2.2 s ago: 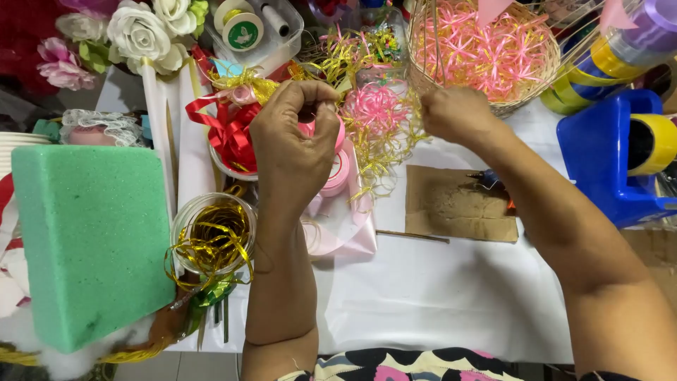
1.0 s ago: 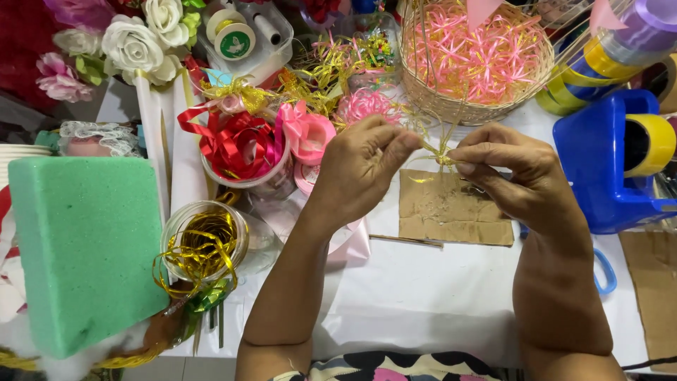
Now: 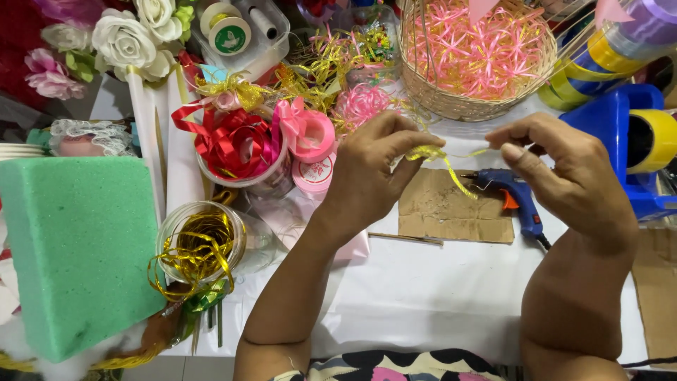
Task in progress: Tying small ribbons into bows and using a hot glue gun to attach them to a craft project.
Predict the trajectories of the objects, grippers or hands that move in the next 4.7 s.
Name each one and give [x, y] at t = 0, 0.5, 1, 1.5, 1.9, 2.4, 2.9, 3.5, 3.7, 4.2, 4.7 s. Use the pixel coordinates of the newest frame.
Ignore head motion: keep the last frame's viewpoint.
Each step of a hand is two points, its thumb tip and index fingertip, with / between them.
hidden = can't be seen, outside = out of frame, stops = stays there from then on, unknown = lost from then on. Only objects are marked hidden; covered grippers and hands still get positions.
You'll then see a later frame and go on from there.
small gold ribbon bow: [432, 153] [451, 169] [456, 164] [460, 163] [463, 164] [441, 151] [434, 144] [446, 157] [450, 161] [456, 192] [430, 187]
left hand: [421, 154]/[440, 140] [438, 147]/[463, 145] [414, 123]/[424, 104] [446, 169]/[440, 177] [449, 170]/[441, 179] [428, 156]/[424, 165] [421, 151]/[417, 163] [434, 163]/[428, 170] [438, 168]/[432, 175] [448, 200]/[443, 201] [419, 202]/[417, 195]
right hand: [505, 147]/[491, 142] [461, 162]/[449, 167] [467, 167]/[469, 168] [477, 163]/[476, 148] [514, 166]/[505, 144] [542, 207]/[536, 162] [567, 200]/[570, 152] [525, 161]/[528, 119] [511, 165]/[508, 137] [466, 171]/[471, 172] [456, 181]/[455, 162]

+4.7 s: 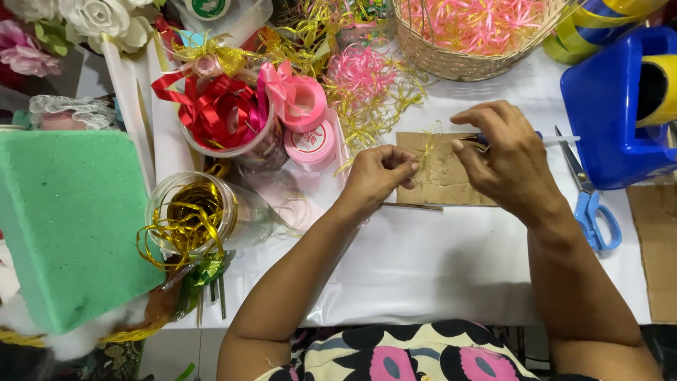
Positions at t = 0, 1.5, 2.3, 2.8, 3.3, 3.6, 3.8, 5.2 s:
small gold ribbon bow: [428, 151] [423, 169] [416, 172] [427, 164] [419, 158] [416, 159] [415, 158] [398, 156]
left hand: [418, 167]/[416, 160] [416, 170]/[415, 165] [412, 180]/[416, 180] [411, 177]/[422, 157] [411, 158]/[411, 148] [420, 173]/[412, 134] [417, 164]/[410, 140] [407, 173]/[404, 144]
right hand: [455, 141]/[454, 121] [454, 173]/[445, 170] [448, 173]/[444, 179] [456, 162]/[450, 170] [438, 173]/[435, 179] [435, 173]/[432, 178] [432, 174]/[429, 180] [432, 182]/[432, 188]

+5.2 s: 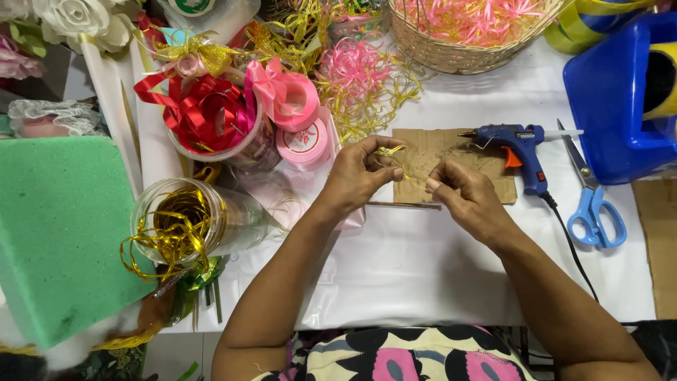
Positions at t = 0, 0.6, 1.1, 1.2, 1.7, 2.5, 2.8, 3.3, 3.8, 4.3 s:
small gold ribbon bow: [395, 156] [410, 175] [423, 171] stops
small pink ribbon bow: hidden hidden hidden hidden hidden hidden hidden hidden [379, 16] [419, 122]
left hand: [403, 173]/[401, 143] [407, 177]/[411, 144] [428, 146]/[441, 128] [425, 146]/[446, 126] [390, 152]/[403, 124] [364, 161]/[356, 158] [345, 137]/[340, 136] [386, 163]/[391, 117] [387, 144]/[383, 105] [411, 131]/[413, 113]
right hand: [429, 182]/[429, 188] [421, 196]/[431, 211] [451, 179]/[454, 180] [457, 177]/[457, 177] [450, 179]/[449, 172] [541, 174]/[547, 156] [468, 112]/[477, 102] [386, 27]/[384, 37] [399, 14]/[401, 23] [432, 120]/[426, 128]

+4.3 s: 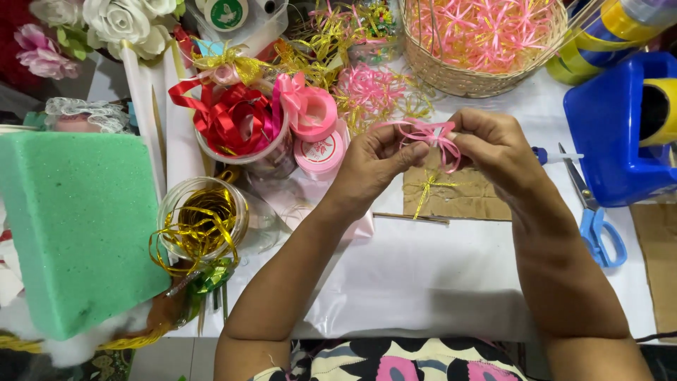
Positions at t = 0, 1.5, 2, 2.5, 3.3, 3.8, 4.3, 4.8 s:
small pink ribbon bow: [435, 138] [439, 149] [427, 144] [419, 144] [433, 154] [428, 147] [427, 148] [423, 145]
left hand: [428, 145]/[430, 129] [432, 164]/[425, 152] [422, 151]/[425, 149] [417, 149]/[424, 143] [431, 161]/[435, 159] [426, 155]/[428, 159] [428, 156]/[422, 154] [424, 151]/[426, 149]
right hand: [447, 137]/[441, 144] [446, 149]/[447, 150] [447, 147]/[438, 155] [447, 181]/[436, 142] [452, 156]/[457, 157] [462, 148]/[457, 153] [471, 132]/[461, 147] [450, 137]/[435, 136]

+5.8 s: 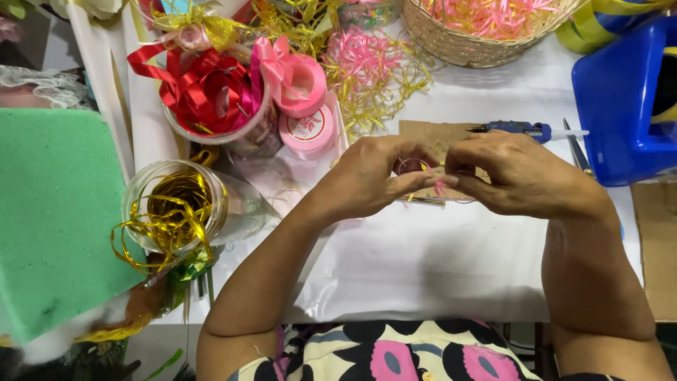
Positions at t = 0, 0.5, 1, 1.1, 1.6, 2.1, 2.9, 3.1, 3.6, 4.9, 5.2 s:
small pink ribbon bow: [439, 183] [446, 182] [432, 152] [431, 154] [422, 141] [429, 139] [429, 140] [429, 143] [430, 150] stops
blue hot glue gun: [518, 132] [518, 132] [518, 132] [528, 136] [565, 116] [491, 155] [485, 156] [485, 156] [486, 157] [494, 156] [555, 124]
left hand: [435, 180]/[435, 167] [439, 178]/[440, 178] [422, 153]/[425, 146] [421, 154]/[425, 148] [405, 143]/[412, 136] [415, 140]/[420, 138] [414, 139]/[421, 135] [415, 142]/[421, 135] [418, 146]/[424, 141] stops
right hand: [444, 184]/[461, 178] [468, 177]/[469, 175] [533, 171]/[548, 159] [532, 167]/[547, 165] [547, 158]/[549, 135] [490, 179]/[517, 176] [487, 180]/[497, 171] [487, 180]/[502, 172] [488, 180]/[505, 178] [490, 179]/[504, 181] [544, 148]/[543, 140]

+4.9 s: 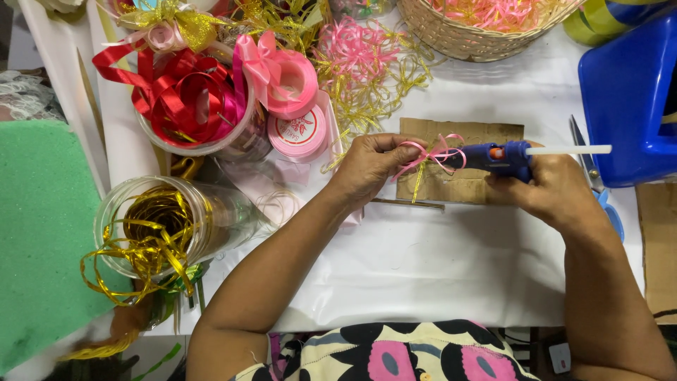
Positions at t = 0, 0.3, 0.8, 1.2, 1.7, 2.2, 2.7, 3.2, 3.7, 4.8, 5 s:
small pink ribbon bow: [428, 155] [428, 153] [427, 150] [435, 157] [447, 174] [449, 178] [442, 179] [424, 164] stops
blue hot glue gun: [497, 159] [563, 125] [528, 134] stops
left hand: [419, 151]/[425, 144] [418, 150]/[425, 144] [415, 148]/[421, 141] [429, 150]/[427, 141] [436, 174]/[441, 165] [434, 180]/[439, 172] [430, 176]/[428, 177] [414, 164]/[408, 168] [412, 164]/[400, 166] [413, 162]/[397, 170] [413, 164]/[396, 171]
right hand: [493, 182]/[506, 183] [549, 150]/[548, 140] [546, 150]/[561, 149] [456, 175]/[459, 171] [476, 167]/[484, 188] [475, 166]/[493, 194] [463, 169]/[480, 192] [444, 152]/[456, 173] [443, 150]/[456, 173] [442, 195]/[449, 196] [424, 217]/[430, 214]

